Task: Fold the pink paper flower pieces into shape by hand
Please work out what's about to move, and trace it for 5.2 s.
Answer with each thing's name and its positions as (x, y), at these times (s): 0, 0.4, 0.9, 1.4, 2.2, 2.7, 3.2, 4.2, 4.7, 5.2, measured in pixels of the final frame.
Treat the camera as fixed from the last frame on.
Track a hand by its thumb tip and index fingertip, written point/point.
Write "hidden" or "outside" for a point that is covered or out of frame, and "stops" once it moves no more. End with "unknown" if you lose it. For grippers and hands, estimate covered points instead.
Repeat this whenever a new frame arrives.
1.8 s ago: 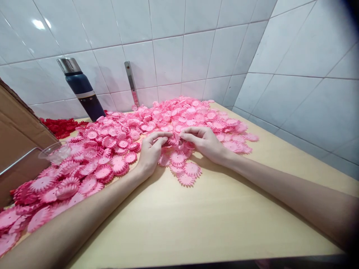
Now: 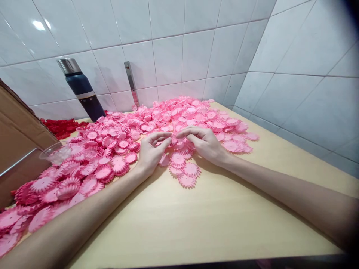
right hand: (187, 135)/(178, 140) (179, 136)/(181, 129) (183, 131)/(187, 124) (199, 120)/(203, 118) (176, 140)/(176, 142) (179, 138)/(181, 139) (180, 136)/(182, 136) (191, 123)/(195, 122) (174, 146)/(175, 144) (177, 143)/(174, 144)

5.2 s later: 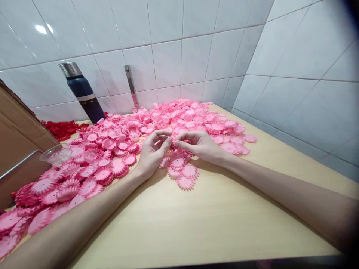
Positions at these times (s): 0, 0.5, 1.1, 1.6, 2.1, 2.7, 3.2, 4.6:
right hand: (176, 145)/(173, 145) (175, 146)/(175, 148) (175, 145)/(175, 149) (175, 151)/(177, 153) (175, 151)/(178, 153) (177, 146)/(176, 152) (176, 146)/(177, 152) (178, 146)/(178, 147)

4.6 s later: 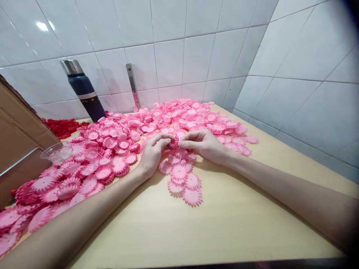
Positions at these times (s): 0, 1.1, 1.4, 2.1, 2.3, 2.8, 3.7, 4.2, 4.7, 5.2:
left hand: (172, 139)/(175, 141) (171, 137)/(167, 140) (172, 141)/(172, 139) (176, 141)/(176, 143) (177, 141)/(177, 145) (178, 141)/(179, 145) (171, 140)/(167, 137) (176, 142)/(176, 144) stops
right hand: (180, 146)/(179, 146) (186, 137)/(188, 142) (181, 141)/(180, 145) (178, 145)/(176, 147) (177, 147)/(178, 149) (179, 146)/(178, 149) (184, 142)/(186, 143) (180, 148)/(178, 148) (180, 145)/(180, 147) (179, 147)/(177, 149)

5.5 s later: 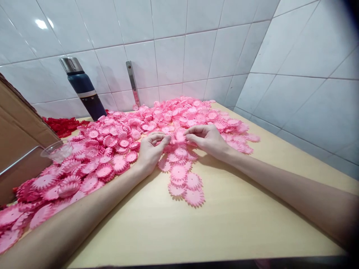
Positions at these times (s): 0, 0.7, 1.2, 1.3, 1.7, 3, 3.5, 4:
left hand: (174, 137)/(172, 141) (171, 137)/(170, 141) (170, 135)/(170, 140) (170, 135)/(169, 140) (170, 134)/(170, 139) (173, 139)/(168, 138) (172, 138)/(172, 139) (176, 138)/(178, 136)
right hand: (183, 138)/(182, 139) (188, 131)/(184, 134) (188, 131)/(186, 133) (187, 131)/(186, 135) (192, 123)/(191, 125) (189, 128)/(187, 132) (200, 119)/(197, 123) (177, 142)/(179, 141)

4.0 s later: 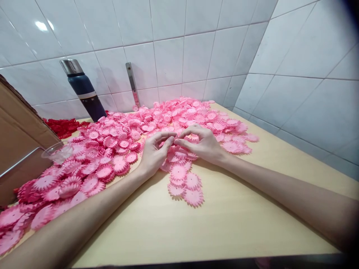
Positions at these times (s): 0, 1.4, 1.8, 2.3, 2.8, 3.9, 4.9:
left hand: (176, 138)/(178, 136) (179, 142)/(178, 144) stops
right hand: (176, 142)/(179, 141) (181, 140)/(179, 143) (181, 141)/(179, 143) (183, 136)/(181, 137) (182, 137)/(180, 139) stops

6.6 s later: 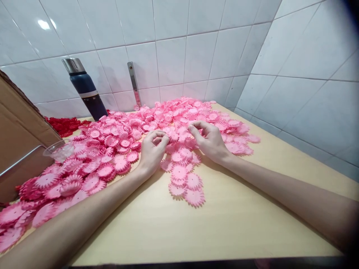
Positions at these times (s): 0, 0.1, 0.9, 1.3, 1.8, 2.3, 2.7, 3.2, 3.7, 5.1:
left hand: (168, 137)/(169, 140) (169, 136)/(170, 140) (177, 141)/(168, 137) (179, 140)/(171, 138) (175, 139)/(168, 137) (174, 137)/(170, 134) (176, 137)/(175, 132) (180, 141)/(177, 139) (176, 138)/(172, 139) (176, 139)/(173, 141)
right hand: (188, 128)/(187, 131) (186, 130)/(185, 133) (190, 127)/(188, 130) (195, 124)/(193, 127) (185, 130)/(184, 134) (188, 129)/(187, 127) (177, 141)/(179, 141) (180, 141)/(179, 136) (189, 134)/(182, 135) (199, 122)/(201, 122)

